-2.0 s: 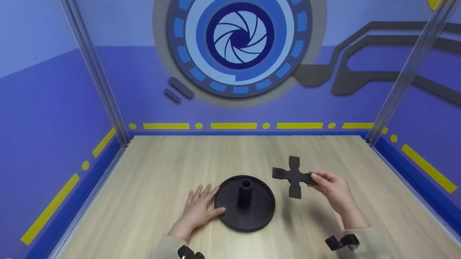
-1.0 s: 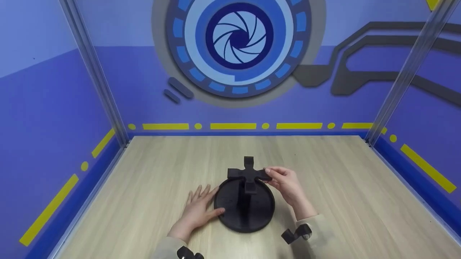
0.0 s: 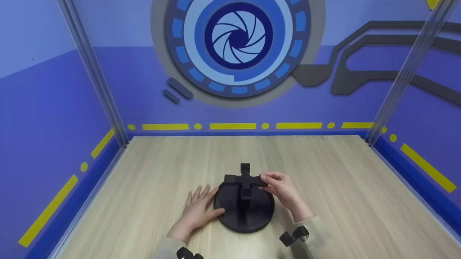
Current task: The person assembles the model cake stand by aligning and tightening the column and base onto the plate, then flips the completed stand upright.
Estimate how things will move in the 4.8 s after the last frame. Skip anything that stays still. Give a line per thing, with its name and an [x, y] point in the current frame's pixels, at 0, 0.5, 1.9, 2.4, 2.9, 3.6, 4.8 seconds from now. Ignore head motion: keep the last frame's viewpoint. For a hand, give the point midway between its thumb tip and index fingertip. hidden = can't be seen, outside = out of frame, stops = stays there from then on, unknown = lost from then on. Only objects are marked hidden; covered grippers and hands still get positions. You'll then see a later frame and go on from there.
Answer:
right hand: [262, 179] [260, 183] [268, 178] [263, 177] [262, 182] [259, 189] [258, 187]

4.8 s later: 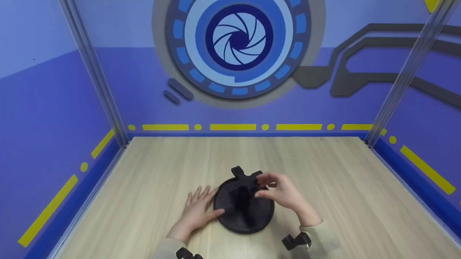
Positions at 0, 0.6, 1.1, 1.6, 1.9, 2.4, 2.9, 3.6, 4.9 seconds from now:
right hand: [258, 188] [263, 175] [264, 177] [265, 183] [263, 187] [261, 191] [257, 194] [254, 197] [264, 178]

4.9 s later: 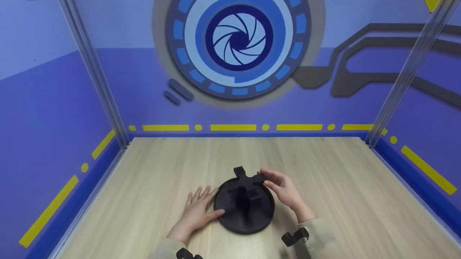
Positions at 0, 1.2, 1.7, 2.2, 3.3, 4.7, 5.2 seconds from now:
right hand: [264, 178] [263, 190] [259, 193] [255, 197] [265, 178] [265, 188] [262, 191]

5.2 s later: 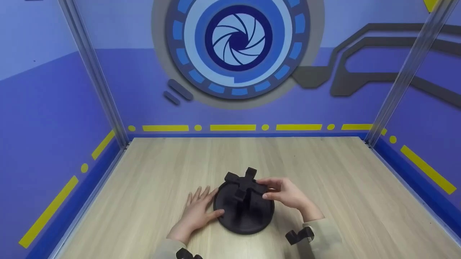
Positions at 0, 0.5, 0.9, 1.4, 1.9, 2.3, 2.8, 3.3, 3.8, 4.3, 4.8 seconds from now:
right hand: [262, 191] [258, 196] [255, 198] [254, 198] [265, 178] [264, 179] [265, 182] [264, 188] [262, 192] [257, 197] [253, 200]

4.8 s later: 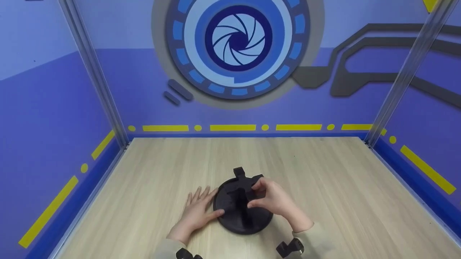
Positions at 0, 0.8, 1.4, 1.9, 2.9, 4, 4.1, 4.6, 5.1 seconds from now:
right hand: [253, 200] [265, 180] [264, 180] [266, 183] [264, 191] [259, 195] stops

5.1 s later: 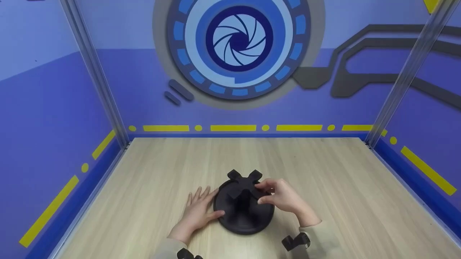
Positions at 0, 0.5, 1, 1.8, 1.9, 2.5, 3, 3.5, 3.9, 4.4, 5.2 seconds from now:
black cross-shaped base: [246, 184] [246, 184] [246, 184] [245, 184] [245, 184] [245, 184] [245, 184] [245, 184] [245, 184] [246, 178] [251, 158]
black round plate with column: [244, 206] [244, 206] [244, 206] [244, 206] [244, 206] [244, 206] [244, 206] [244, 206] [244, 206] [245, 202] [248, 189]
right hand: [258, 196] [258, 196] [259, 197] [274, 196] [274, 200] [273, 208] [271, 209] [271, 209] [271, 209] [272, 205] [278, 191]

